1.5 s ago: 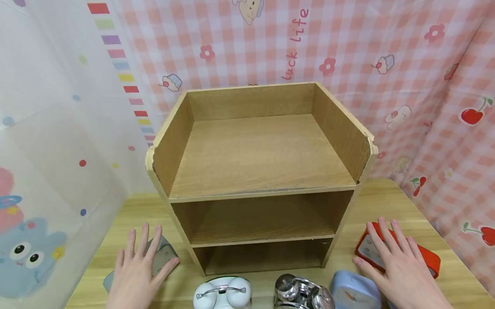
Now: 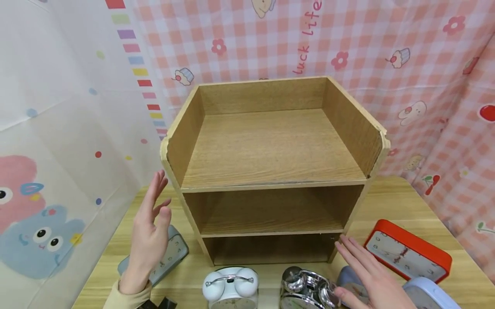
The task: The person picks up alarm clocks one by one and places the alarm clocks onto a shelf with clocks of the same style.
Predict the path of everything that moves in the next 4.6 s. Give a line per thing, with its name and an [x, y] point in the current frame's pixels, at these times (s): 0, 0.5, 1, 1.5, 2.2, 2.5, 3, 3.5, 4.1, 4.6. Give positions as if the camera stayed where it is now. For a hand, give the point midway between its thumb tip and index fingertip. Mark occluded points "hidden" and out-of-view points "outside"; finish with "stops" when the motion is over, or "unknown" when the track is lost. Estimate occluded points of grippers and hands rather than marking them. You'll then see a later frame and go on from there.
silver twin-bell alarm clock: [308, 293] [308, 293] [308, 293] [308, 293] [306, 287] [306, 287] [306, 287] [310, 284] [318, 269] [302, 227]
left hand: [166, 184] [167, 174] [164, 163] [165, 146] [174, 143] stops
right hand: [327, 260] [312, 265] [303, 268] [301, 273] [299, 279] [300, 280] [299, 279] [307, 276] [308, 257] [296, 216]

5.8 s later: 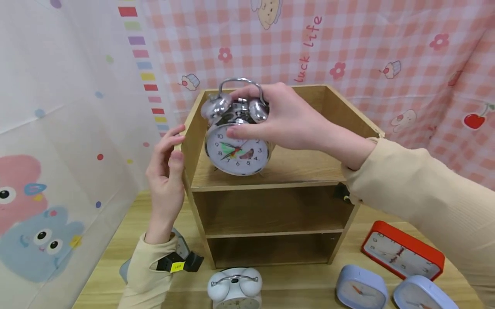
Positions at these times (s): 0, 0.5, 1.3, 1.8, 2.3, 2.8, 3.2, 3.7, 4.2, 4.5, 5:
silver twin-bell alarm clock: [238, 137] [231, 133] [225, 130] stops
right hand: [229, 119] [221, 116] [216, 116] [215, 116] [223, 93] [238, 92] [245, 114] [258, 147] [255, 205] [253, 237] [249, 264]

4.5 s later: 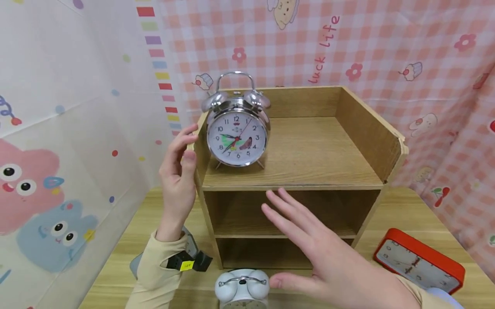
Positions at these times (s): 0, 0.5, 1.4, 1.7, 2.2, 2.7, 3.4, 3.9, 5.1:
white twin-bell alarm clock: [243, 293] [243, 293] [243, 293] [243, 293] [242, 289] [242, 287] [243, 288] [254, 286] [305, 255]
right hand: [263, 239] [258, 266] [245, 273] [241, 276] [241, 280] [241, 281] [241, 282] [249, 278] [295, 251]

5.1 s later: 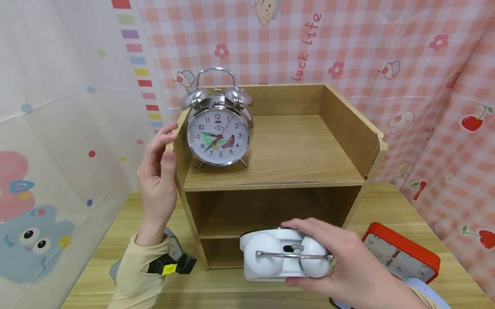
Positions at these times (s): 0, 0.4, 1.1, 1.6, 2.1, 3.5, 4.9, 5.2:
white twin-bell alarm clock: [285, 255] [304, 231] [326, 175] [327, 141] [322, 132] [317, 132] [314, 128] [314, 128]
right hand: [279, 250] [301, 226] [335, 170] [337, 136] [325, 121] [316, 116] [313, 112] [315, 105]

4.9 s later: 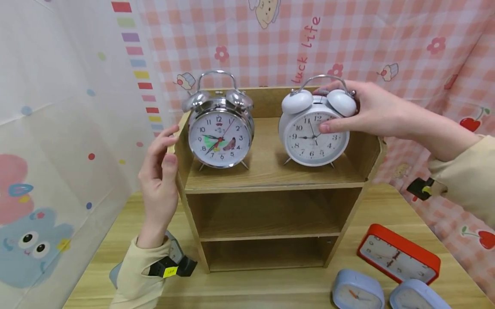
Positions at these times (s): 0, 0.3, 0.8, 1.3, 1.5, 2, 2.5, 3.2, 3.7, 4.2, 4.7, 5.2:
right hand: [313, 114] [315, 107] [331, 94] [355, 106] [368, 112] [395, 133] [400, 170] [391, 210] [389, 222] [391, 238] [391, 245] [391, 240]

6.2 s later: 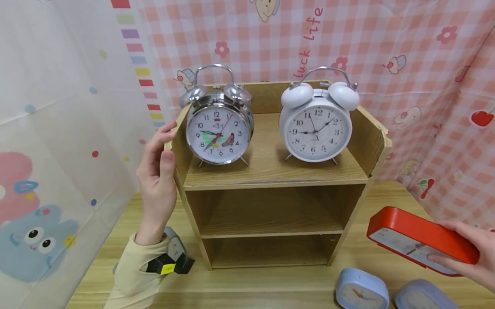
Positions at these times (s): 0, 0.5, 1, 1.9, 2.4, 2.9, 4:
red rectangular alarm clock: hidden hidden [394, 258] [353, 253] [329, 244] [300, 234] [255, 220]

